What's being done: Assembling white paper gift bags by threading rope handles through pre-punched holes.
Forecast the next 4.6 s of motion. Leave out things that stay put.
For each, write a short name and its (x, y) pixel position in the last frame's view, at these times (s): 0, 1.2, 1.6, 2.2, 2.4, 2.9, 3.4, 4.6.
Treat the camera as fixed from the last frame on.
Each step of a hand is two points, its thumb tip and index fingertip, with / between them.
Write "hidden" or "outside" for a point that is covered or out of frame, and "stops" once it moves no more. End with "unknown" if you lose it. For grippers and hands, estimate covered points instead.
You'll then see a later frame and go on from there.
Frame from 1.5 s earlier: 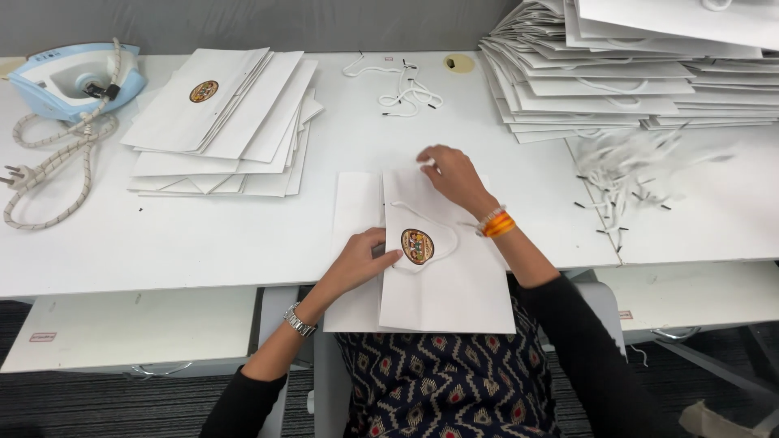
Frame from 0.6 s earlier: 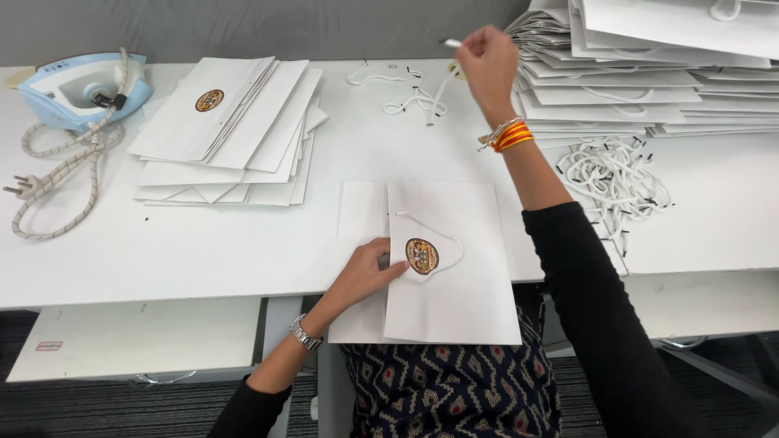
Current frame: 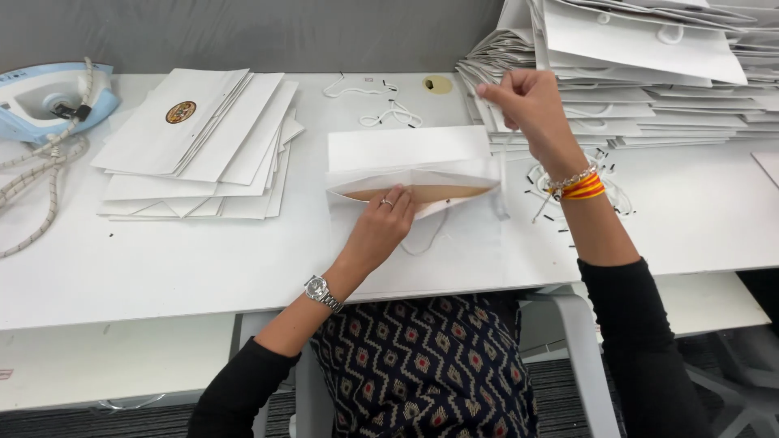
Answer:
white paper gift bag with logo: (416, 201) (407, 224) (401, 225) (395, 226) stops
white rope handle: (517, 152) (453, 247) (501, 235) (477, 228) (464, 248) (474, 258) (481, 258) (483, 256)
left hand: (396, 213)/(400, 205) (428, 253)/(415, 227) (422, 231)/(414, 231) (413, 237)/(413, 232) (397, 237)/(397, 232) (405, 253)/(400, 239) (415, 257)/(410, 249) (422, 252)/(405, 267)
right hand: (484, 84)/(506, 104) (458, 246)/(451, 236) (502, 196)/(497, 191) (426, 212)/(413, 213) (412, 221)/(400, 220) (412, 230)/(410, 228) (418, 232)/(416, 233) (436, 217)/(429, 216)

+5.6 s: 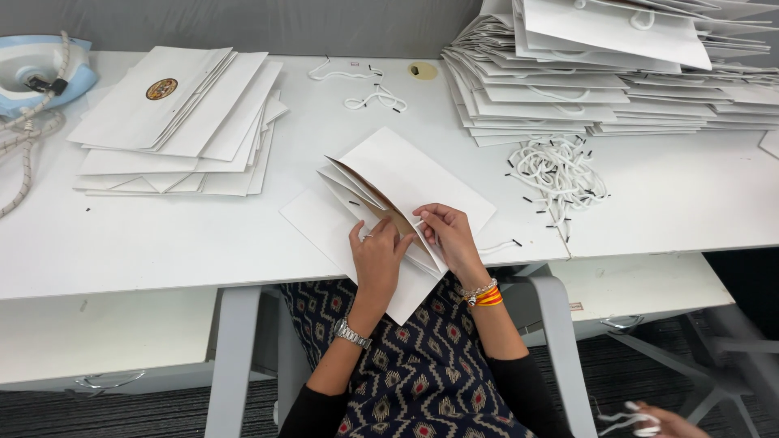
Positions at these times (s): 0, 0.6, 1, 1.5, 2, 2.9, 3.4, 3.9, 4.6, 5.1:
white rope handle: (472, 248) (476, 250) (476, 250) (475, 250) (477, 247) (475, 227) (495, 229) (406, 244) (411, 232) (409, 231)
left hand: (413, 235)/(396, 243) (424, 229)/(415, 221) (418, 234)/(416, 240) (417, 237)/(414, 249) (402, 219)/(414, 233) (396, 227)/(379, 225) (389, 226)/(364, 207) (388, 232)/(357, 197) (363, 175)/(360, 189) (361, 187)/(366, 183)
right hand: (423, 211)/(413, 214) (424, 212)/(416, 214) (421, 215)/(413, 217) (421, 214)/(414, 218) (434, 206)/(425, 207) (530, 215)/(524, 215) (595, 221)/(592, 215) (383, 178)/(370, 185) (385, 181)/(389, 172) (385, 180)/(377, 169)

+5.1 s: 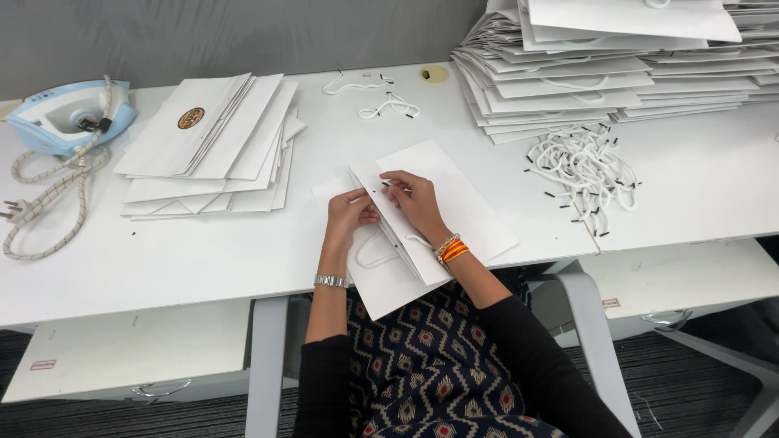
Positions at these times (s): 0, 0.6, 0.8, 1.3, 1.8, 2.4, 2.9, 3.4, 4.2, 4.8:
white paper gift bag with logo: (411, 227) (407, 230) (406, 231) (407, 231) (407, 232) (407, 231) (405, 229) (404, 230) (403, 229) (396, 230)
white rope handle: (416, 236) (413, 236) (412, 237) (415, 238) (414, 238) (412, 239) hidden hidden (420, 218) (440, 189)
left hand: (368, 197)/(373, 192) (367, 196)/(370, 192) (367, 198)/(372, 195) (367, 202)/(371, 204) (368, 202)/(369, 196) (364, 202)/(368, 203) (366, 189)/(370, 209) (383, 204)/(373, 205) (375, 206)/(378, 199) (370, 206)/(373, 200)
right hand: (389, 188)/(380, 177) (381, 189)/(373, 186) (375, 192)/(370, 189) (377, 191)/(372, 189) (376, 192)/(372, 189) (373, 197)/(368, 194) (393, 179)/(394, 180) (395, 181)/(395, 179) (406, 174)/(403, 176) (451, 186)/(449, 190)

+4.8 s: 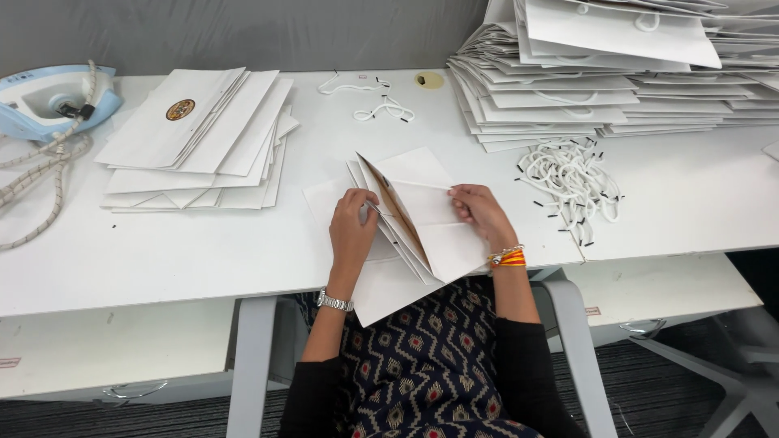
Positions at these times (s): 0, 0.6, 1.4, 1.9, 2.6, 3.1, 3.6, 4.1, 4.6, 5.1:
white paper gift bag with logo: (402, 234) (407, 236) (530, 31) (615, 2) (626, 35) stops
white rope handle: (441, 195) (468, 140) (526, 24) (602, 23) stops
bunch of white rope handles: (568, 179) (568, 179) (568, 179) (568, 179) (527, 171) (339, 123) stops
white paper gift bag with logo: (190, 120) (190, 120) (190, 120) (190, 120) (190, 120) (190, 120) (190, 120) (190, 120) (202, 129) (200, 133)
left hand: (372, 209)/(376, 203) (397, 212)/(369, 174) (334, 201)/(303, 175) (347, 204)/(310, 176) (346, 211)/(328, 193) (343, 214)/(329, 196) (341, 213)/(327, 192) (232, 158)/(226, 147) (196, 156)/(176, 159) (185, 157)/(184, 167)
right hand: (451, 192)/(449, 196) (454, 204)/(476, 200) (618, 41)/(597, 56) (608, 24)/(602, 21) (489, 172)/(523, 161) (378, 108)/(386, 76) (355, 183)/(344, 170) (353, 186)/(349, 170) (364, 187)/(359, 171) (364, 196)/(359, 179)

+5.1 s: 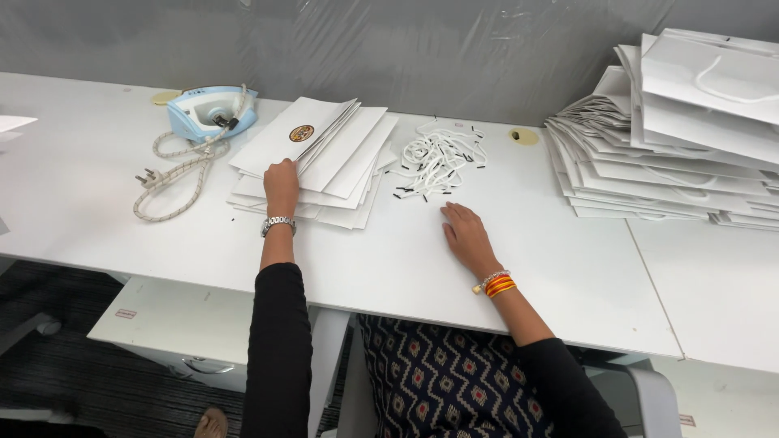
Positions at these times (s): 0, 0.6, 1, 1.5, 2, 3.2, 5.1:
white paper gift bag with logo: (312, 144) (328, 118) (450, 144) (521, 272) (522, 270) (530, 267) (495, 260)
left hand: (294, 161)/(290, 170) (271, 145)/(276, 128) (358, 152)/(374, 146) (445, 245)/(462, 245) (463, 277)/(460, 266) (480, 298)/(488, 279) unknown
right hand: (445, 225)/(443, 208) (439, 230)/(438, 212) (446, 275)/(448, 253) (575, 342)/(552, 326) (567, 306)/(579, 293) (573, 307)/(604, 288) (540, 300)/(544, 286)

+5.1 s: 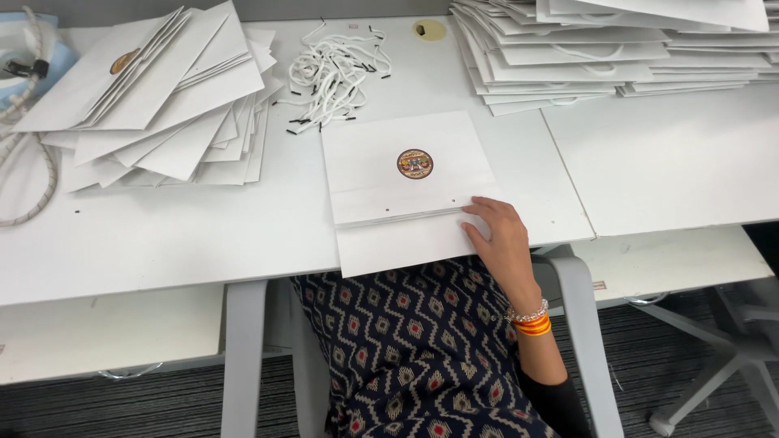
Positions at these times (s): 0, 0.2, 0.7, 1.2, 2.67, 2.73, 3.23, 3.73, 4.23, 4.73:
white rope handle: hidden hidden hidden hidden hidden hidden (312, 101) (323, 55) (372, 182) (403, 198)
right hand: (465, 222)/(467, 207) (465, 221)/(468, 208) (457, 223)/(460, 209) (461, 219)/(465, 206) (458, 230)/(463, 216) (457, 228)/(463, 213) (459, 221)/(464, 212) (459, 223)/(464, 214) (443, 233)/(446, 207) (436, 230)/(429, 225)

